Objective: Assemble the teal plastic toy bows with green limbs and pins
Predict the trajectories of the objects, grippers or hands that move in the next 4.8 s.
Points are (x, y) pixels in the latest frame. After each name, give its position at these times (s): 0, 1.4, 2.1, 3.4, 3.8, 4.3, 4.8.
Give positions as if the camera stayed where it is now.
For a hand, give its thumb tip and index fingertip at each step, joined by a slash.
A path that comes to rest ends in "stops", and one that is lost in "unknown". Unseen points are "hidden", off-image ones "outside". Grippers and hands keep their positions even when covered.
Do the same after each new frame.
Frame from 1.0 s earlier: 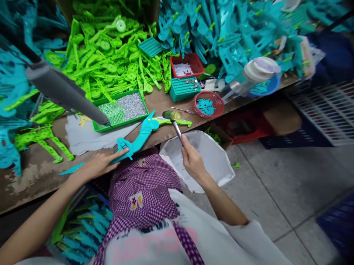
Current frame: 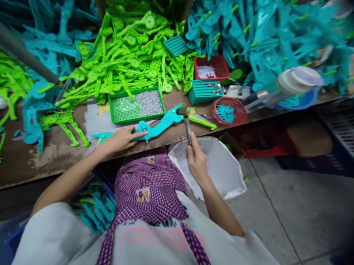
small hammer with black grip: (188, 130) (113, 153) (92, 121) (95, 124) stops
teal toy bow with green limbs: (145, 130) (143, 134) (135, 138) (137, 130) (136, 128) (135, 127) (127, 138)
left hand: (135, 142)/(144, 134) (91, 171)/(89, 163) (80, 175)/(81, 163) unknown
right hand: (187, 149)/(187, 134) (124, 164)/(114, 156) (96, 126)/(89, 122) (201, 91)/(201, 96) (199, 114)/(200, 98) (149, 120)/(147, 119) (172, 133)/(165, 124)

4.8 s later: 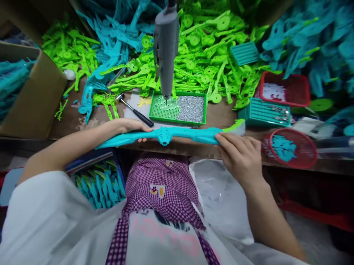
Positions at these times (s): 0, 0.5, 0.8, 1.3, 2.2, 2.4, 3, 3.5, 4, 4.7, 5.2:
teal toy bow with green limbs: (164, 135) (162, 127) (157, 122) (161, 121) (165, 143) (157, 141) (130, 165) (115, 196) (86, 215) hidden hidden
left hand: (156, 133)/(150, 138) (126, 131)/(128, 118) (122, 127)/(127, 114) (123, 126)/(126, 116) (96, 141)/(104, 143) (94, 144)/(98, 145) (78, 176)/(83, 173) (111, 207)/(105, 196) (82, 228)/(64, 234) (127, 107)/(118, 101) (137, 127)/(139, 125)
right hand: (215, 148)/(212, 137) (209, 132)/(206, 124) (233, 129)/(233, 117) (208, 132)/(207, 116) (205, 152)/(208, 149) (200, 151)/(203, 145) (195, 145)/(184, 148) (106, 174)/(108, 165) (121, 178)/(122, 174) (211, 155)/(209, 153) (224, 152)/(223, 151)

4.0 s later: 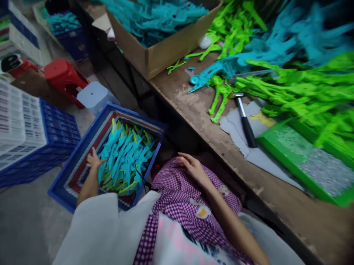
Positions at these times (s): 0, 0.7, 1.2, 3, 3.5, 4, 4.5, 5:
teal bow body with wiring: hidden hidden hidden hidden hidden hidden (247, 145) (259, 142)
left hand: (107, 157)/(94, 149) (313, 107)/(312, 92) (248, 131)/(259, 132) unknown
right hand: (180, 157)/(176, 154) (333, 243)/(312, 232) outside/(335, 248) outside outside outside (286, 162)/(257, 148) (268, 152)/(250, 148)

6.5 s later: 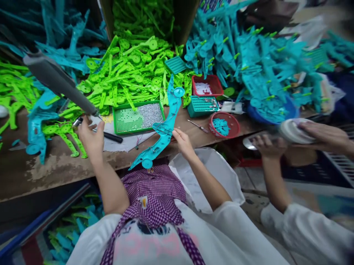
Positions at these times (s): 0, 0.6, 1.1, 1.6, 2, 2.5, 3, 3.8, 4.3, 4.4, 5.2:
teal bow body with wiring: (165, 130) (166, 123) (165, 116) (156, 114) (152, 109) (146, 108) stops
right hand: (172, 130)/(166, 130) (176, 120)/(169, 119) (251, 127)/(253, 128) (241, 111)/(253, 109) (227, 118)/(230, 114) (175, 113)/(173, 112) (212, 105)/(210, 104) (214, 106)/(212, 105) (179, 115)/(179, 117) (158, 126)/(158, 128) (156, 130)/(152, 126)

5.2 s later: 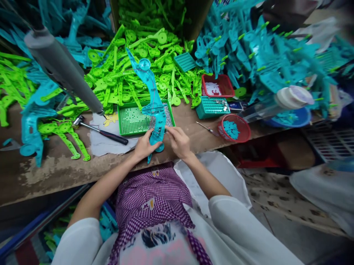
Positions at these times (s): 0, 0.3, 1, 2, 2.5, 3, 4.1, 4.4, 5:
teal bow body with wiring: (154, 108) (154, 108) (151, 106) (153, 107) (154, 108) (169, 112) (161, 122) (159, 122) (156, 123)
left hand: (160, 142)/(155, 129) (160, 141)/(154, 129) (160, 141)/(153, 129) (160, 142)/(155, 129) (158, 141)/(154, 129) (165, 152)/(163, 134) (153, 144)/(153, 143) (156, 146)/(155, 145) (154, 139)/(151, 119)
right hand: (166, 133)/(161, 128) (163, 129)/(160, 127) (190, 100)/(185, 102) (162, 131)/(158, 131) (162, 141)/(155, 128) (170, 128)/(172, 120) (155, 140)/(155, 131) (156, 145)/(155, 137) (180, 115)/(175, 117)

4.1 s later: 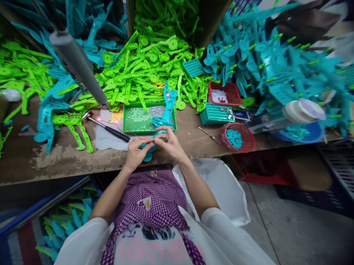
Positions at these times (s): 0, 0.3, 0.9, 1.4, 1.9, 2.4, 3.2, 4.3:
teal bow body with wiring: (163, 123) (161, 123) (159, 124) (181, 125) (156, 152) (153, 150) stops
left hand: (153, 143)/(153, 143) (156, 146)/(155, 145) (154, 139)/(154, 120) (156, 157)/(162, 149) (119, 176)/(124, 169) (126, 161)/(126, 151) (140, 158)/(136, 143) (108, 154)/(109, 148)
right hand: (155, 140)/(156, 131) (156, 144)/(156, 137) (182, 118)/(178, 119) (183, 115)/(183, 119) (148, 148)/(150, 150) (131, 209)/(128, 167) (156, 188)/(148, 183) (189, 133)/(194, 128)

